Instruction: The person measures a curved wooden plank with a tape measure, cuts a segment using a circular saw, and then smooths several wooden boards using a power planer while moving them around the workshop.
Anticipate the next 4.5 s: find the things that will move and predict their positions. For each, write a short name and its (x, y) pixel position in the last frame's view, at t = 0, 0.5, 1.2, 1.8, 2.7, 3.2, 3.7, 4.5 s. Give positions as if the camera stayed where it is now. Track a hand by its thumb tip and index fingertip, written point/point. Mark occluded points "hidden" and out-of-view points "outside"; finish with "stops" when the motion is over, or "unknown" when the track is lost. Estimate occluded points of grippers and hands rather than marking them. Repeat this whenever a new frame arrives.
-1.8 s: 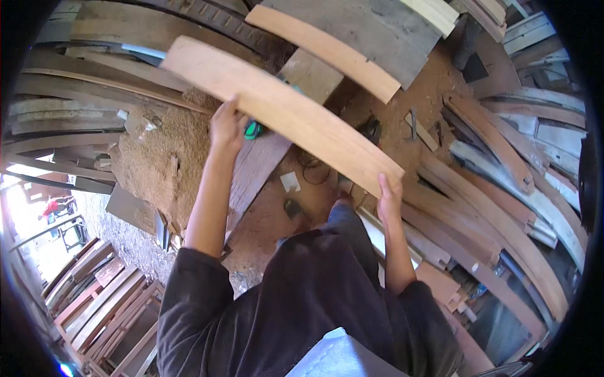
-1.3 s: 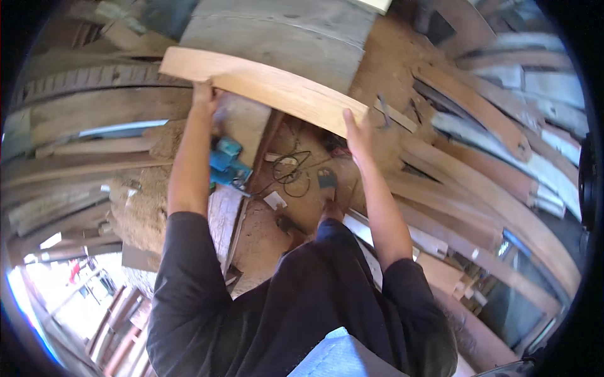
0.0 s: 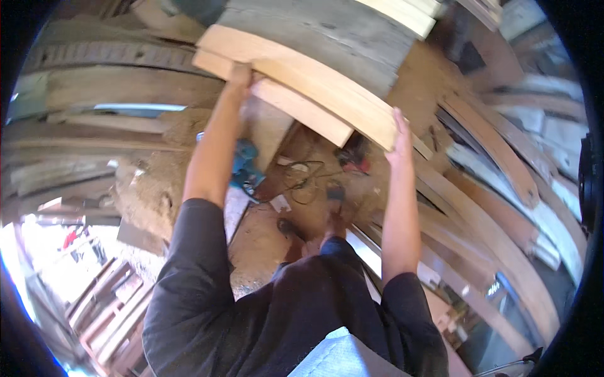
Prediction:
wooden plank with one pale planed face: (304, 77) (290, 90) (203, 264) (205, 264) (190, 273) (181, 269) (195, 263) (197, 263)
red circular saw: (352, 156) (352, 156) (352, 156) (352, 156) (352, 156) (319, 277) (256, 304) (207, 282)
left hand: (249, 62)/(249, 58) (220, 78)/(207, 72) (203, 286)/(203, 282) (190, 275)/(182, 277) (184, 268)/(181, 265) (167, 262)/(171, 261) (187, 249)/(186, 248) (188, 250)/(193, 249)
right hand: (396, 109)/(387, 109) (398, 115)/(389, 115) (193, 236)/(200, 220) (254, 236)/(257, 233) (361, 163)/(362, 154) (335, 281)/(338, 273) (268, 308)/(271, 299) (217, 289)/(219, 284)

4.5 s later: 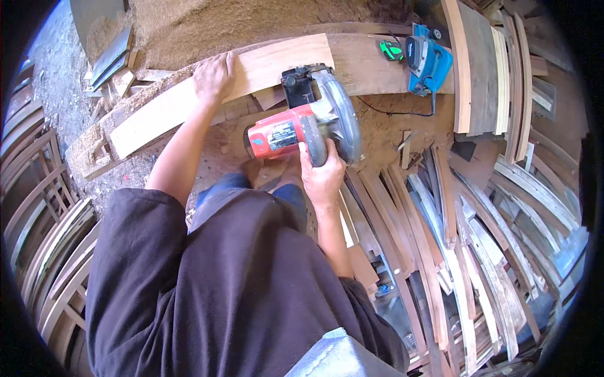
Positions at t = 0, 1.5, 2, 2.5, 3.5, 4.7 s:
wooden plank with one pale planed face: (215, 83) (224, 85) (225, 84) (225, 84) (226, 91) (208, 103)
red circular saw: (307, 124) (337, 176) (313, 128) (314, 121) (306, 112) (302, 71)
left hand: (234, 54)/(227, 60) (255, 67)/(235, 46) (246, 67)/(232, 62) (246, 68)/(231, 63) (247, 69)/(235, 67) (251, 73)/(240, 71)
right hand: (304, 146)/(315, 141) (339, 192)/(346, 189) (309, 147)/(321, 141) (309, 143)/(321, 139) (308, 141)/(319, 143) (305, 94)/(313, 87)

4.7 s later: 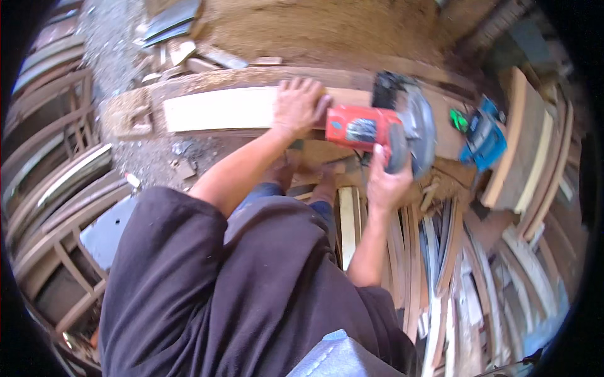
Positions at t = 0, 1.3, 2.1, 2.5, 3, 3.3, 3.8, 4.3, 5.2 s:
wooden plank with one pale planed face: (274, 107) (384, 100) (363, 97) (352, 95) (278, 94) (280, 94) (249, 107) (205, 317) (148, 220)
red circular saw: (387, 125) (426, 205) (414, 185) (409, 176) (409, 176) hidden hidden hidden hidden
left hand: (331, 98)/(319, 91) (387, 104)/(391, 73) (357, 72)/(386, 58) (362, 80)/(375, 49) (215, 51)/(187, 52) (183, 134)/(180, 124) (292, 233)/(295, 233) (276, 225)/(285, 216) (169, 223)/(168, 217)
right hand: (380, 147)/(389, 142) (424, 205)/(427, 207) (393, 177)/(398, 174) (385, 187)/(388, 181) (388, 190)/(394, 181) (392, 111)/(413, 101) (404, 124)/(411, 88) (213, 359)/(193, 345) (89, 228)/(95, 225)

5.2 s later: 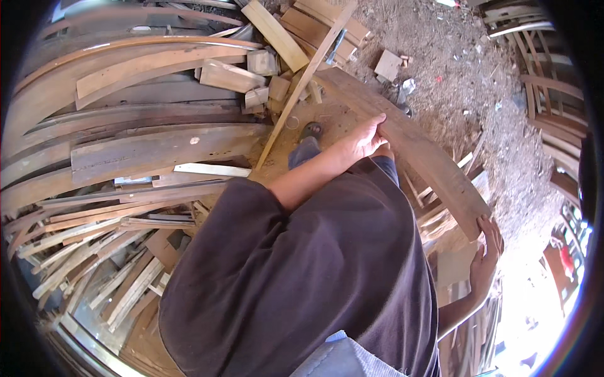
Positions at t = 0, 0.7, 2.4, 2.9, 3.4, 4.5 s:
wooden plank with one pale planed face: (415, 146) (522, 46) (570, 224) (547, 275) (544, 285) (502, 327)
left hand: (382, 114)/(387, 115) (506, 38)/(496, 33) (563, 210)/(561, 208) (548, 261)/(545, 261) (543, 274)/(540, 272) (502, 316)/(501, 314)
right hand: (485, 239)/(485, 218) (536, 103)/(537, 93) (546, 225)/(542, 228) (530, 266)/(529, 267) (521, 290)/(521, 290) (484, 323)/(484, 323)

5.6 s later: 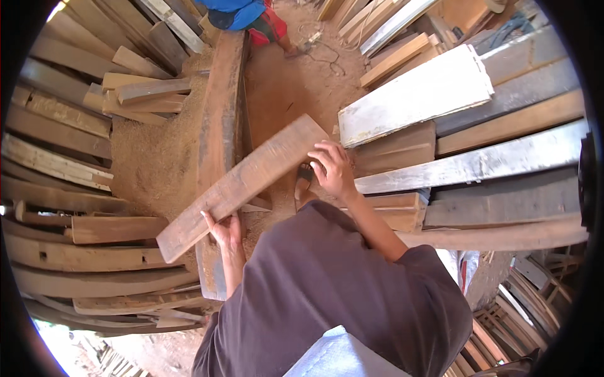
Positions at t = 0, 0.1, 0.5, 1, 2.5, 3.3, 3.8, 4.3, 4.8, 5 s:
wooden plank with one pale planed face: (243, 184) (232, 166) (210, 132) (217, 129) (213, 134) stops
metal pincers with dark handles: hidden hidden hidden hidden hidden hidden (287, 1) (287, 1) outside outside
left hand: (201, 212)/(210, 200) (196, 198)/(208, 185) (197, 156)/(210, 147) (225, 141)/(238, 144) (305, 40)/(306, 46) outside outside outside outside outside
right hand: (316, 164)/(314, 157) (317, 146)/(315, 138) (343, 112)/(341, 105) (336, 70)/(335, 66) outside outside (301, 3)/(302, 5) (289, 8)/(290, 9) outside outside

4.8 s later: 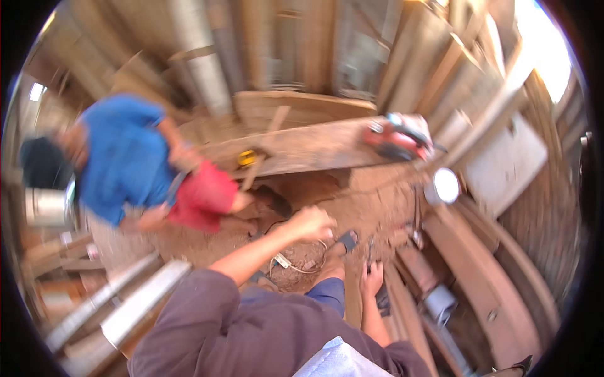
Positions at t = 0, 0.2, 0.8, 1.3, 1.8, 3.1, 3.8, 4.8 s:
metal pincers with dark handles: (370, 256) (322, 293) (135, 271) (113, 244) (108, 204) (120, 185) (112, 186) (111, 183)
left hand: (327, 235)/(330, 224) (275, 289)/(280, 280) (151, 280)/(155, 276) (116, 248)/(121, 246) (106, 205)/(110, 210) (109, 178)/(111, 173) stops
right hand: (365, 263)/(368, 266) (318, 297)/(325, 297) (136, 285)/(136, 279) (116, 255)/(111, 246) (103, 201)/(107, 202) (115, 175)/(116, 179) (107, 177)/(111, 180) (108, 174)/(109, 178)

